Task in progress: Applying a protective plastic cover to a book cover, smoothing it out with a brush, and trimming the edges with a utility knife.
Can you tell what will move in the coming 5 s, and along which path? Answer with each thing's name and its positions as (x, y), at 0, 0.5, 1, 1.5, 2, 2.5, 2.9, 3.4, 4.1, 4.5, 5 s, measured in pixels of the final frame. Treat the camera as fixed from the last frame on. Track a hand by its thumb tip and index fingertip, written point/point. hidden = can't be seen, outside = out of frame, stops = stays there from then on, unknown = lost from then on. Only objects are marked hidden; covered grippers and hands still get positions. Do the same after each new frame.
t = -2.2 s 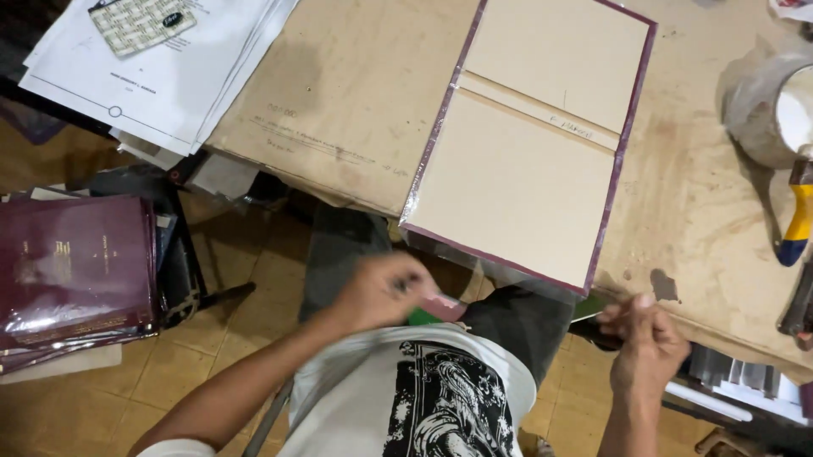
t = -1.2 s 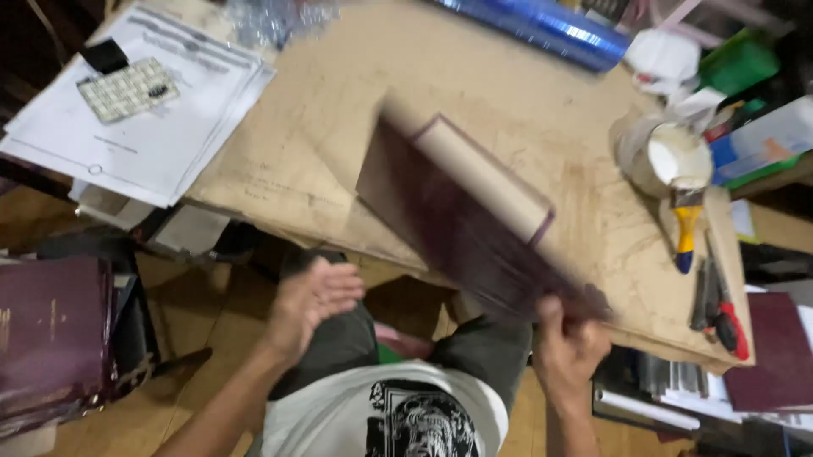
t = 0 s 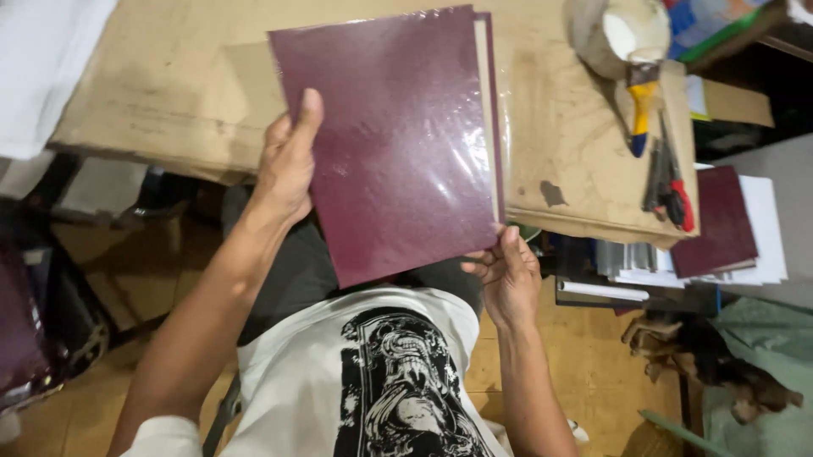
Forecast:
maroon plastic-wrapped book cover: (394, 146) (451, 221) (433, 158) (422, 191) (422, 195) (416, 143) (436, 77) (429, 27) (429, 34) (421, 47) (421, 47)
brush with yellow and blue handle: (643, 99) (643, 99) (643, 99) (643, 99) (643, 99) (643, 99) (643, 99) (643, 99) (643, 99) (646, 97) (602, 175)
left hand: (312, 90)/(330, 110) (369, 257)/(402, 245) (340, 168)/(357, 167) (339, 207)/(341, 220) (339, 208)/(355, 195) (322, 171)/(316, 172) (289, 69)/(315, 64) (327, 133)/(328, 99) (338, 173)/(336, 134) (403, 89)/(404, 62) (411, 77)/(400, 52)
right hand: (517, 232)/(496, 226) (543, 262)/(527, 238) (504, 239)/(495, 207) (500, 230)/(490, 212) (501, 233)/(493, 214) (505, 229)/(500, 221) (528, 224)/(510, 204) (480, 177)/(472, 157) (512, 162)/(510, 153) (668, 97)/(647, 98) (632, 176)/(611, 154)

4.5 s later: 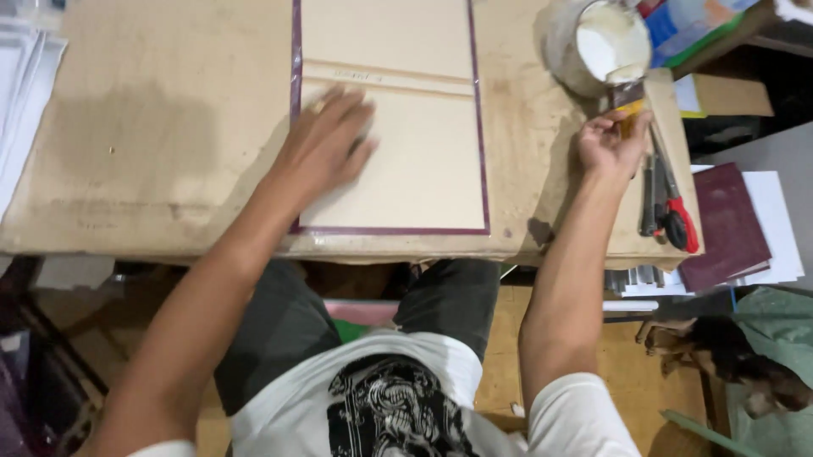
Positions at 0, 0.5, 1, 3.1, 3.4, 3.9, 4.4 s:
brush with yellow and blue handle: (629, 112) (588, 220) (479, 273) (518, 251) (484, 246) (339, 352) (328, 305)
left hand: (369, 141)/(367, 112) (378, 123)/(363, 100) (388, 122)/(366, 96) (394, 134)/(363, 91) (396, 140)/(365, 89) (397, 139)/(364, 95) (397, 141)/(363, 98)
right hand: (652, 109)/(630, 111) (618, 217)/(593, 193) (464, 271)/(462, 263) (513, 268)/(506, 254) (468, 265)/(459, 256) (349, 349)/(335, 337) (330, 280)/(333, 282)

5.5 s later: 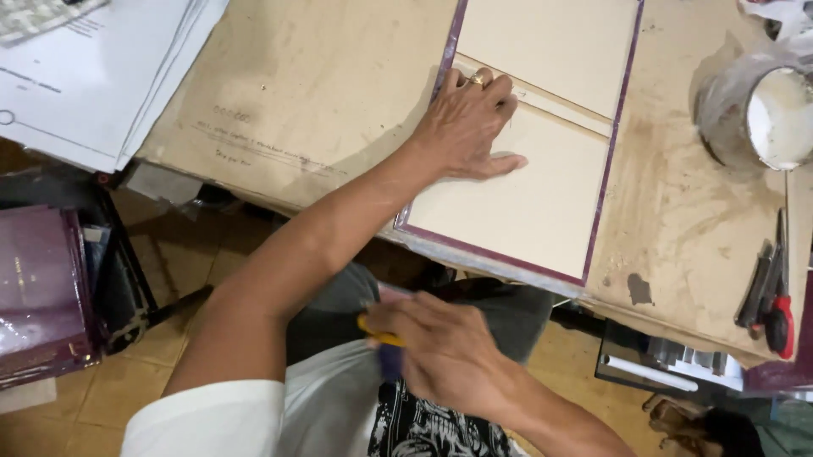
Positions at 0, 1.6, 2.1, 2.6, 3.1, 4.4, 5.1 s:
brush with yellow and blue handle: (384, 335) (622, 331) (531, 291) (746, 280) (773, 207) stops
left hand: (526, 164)/(506, 110) (517, 164)/(507, 103) (528, 163)/(509, 107) (505, 199)/(516, 174) (473, 294)/(484, 278) (529, 277)/(538, 272) (527, 269)/(531, 267)
right hand: (410, 330)/(384, 323) (594, 333)/(605, 319) (492, 302)/(488, 288) (755, 274)/(734, 259) (750, 202)/(727, 204) (603, 291)/(588, 280) (562, 285)/(592, 227)

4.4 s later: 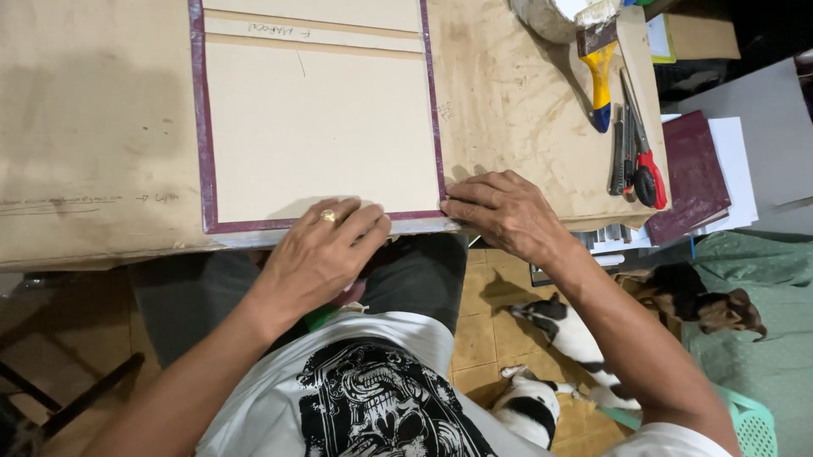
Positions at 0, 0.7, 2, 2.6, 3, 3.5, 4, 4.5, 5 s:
left hand: (373, 234)/(383, 225) (380, 224)/(382, 221) (182, 235)/(193, 227) (214, 219)/(225, 158) (320, 225)/(311, 127) (336, 215)/(310, 118) (315, 170)/(315, 124) (228, 223)/(222, 139) (245, 220)/(229, 137)
right hand: (460, 217)/(445, 211) (420, 227)/(424, 158) (422, 223)/(414, 163) (423, 208)/(413, 163) (430, 196)/(412, 162) (348, 216)/(320, 161) (341, 221)/(323, 160) (318, 223)/(310, 147) (273, 214)/(276, 142)

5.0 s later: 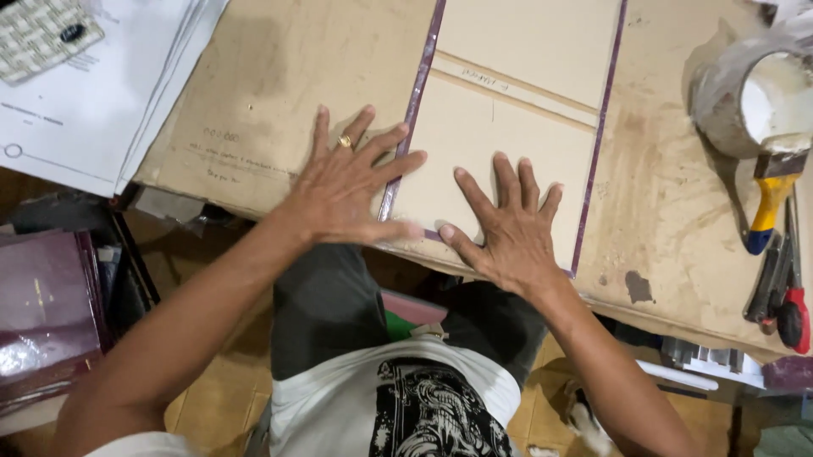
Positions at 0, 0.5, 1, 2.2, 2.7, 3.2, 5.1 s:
maroon plastic-wrapped book cover: (513, 94) (513, 94) (513, 94) (513, 94) (513, 94) (513, 94) (534, 134)
left hand: (420, 232)/(424, 160) (464, 219)/(479, 149) (485, 233)/(467, 158) (479, 208)/(482, 161) (473, 213)/(483, 166) (458, 192)/(469, 150) outside
right hand: (440, 234)/(456, 174) (412, 231)/(426, 167) (527, 205)/(524, 168) unknown

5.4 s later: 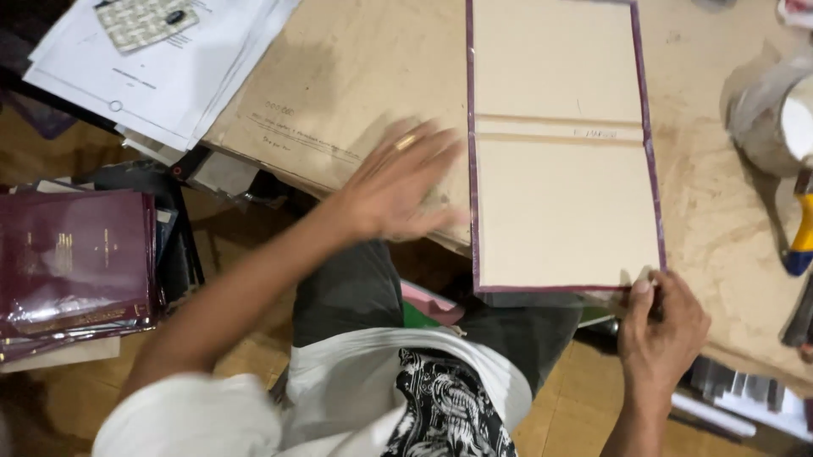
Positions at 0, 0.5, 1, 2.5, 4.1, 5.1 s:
maroon plastic-wrapped book cover: (559, 131) (560, 130) (555, 125) (565, 94) stops
brush with yellow and blue handle: (804, 222) (804, 222) (804, 222) (804, 222) (804, 222) (607, 315)
left hand: (473, 206)/(472, 134) (410, 222)/(434, 177) (433, 221)/(438, 166) (432, 163)/(435, 134) (440, 167)/(447, 148) (516, 196)/(501, 187)
right hand: (645, 281)/(647, 270) (657, 286)/(661, 277) (655, 283)/(657, 274) (650, 251)/(640, 242) (645, 254)/(633, 245) (586, 304)/(591, 291)

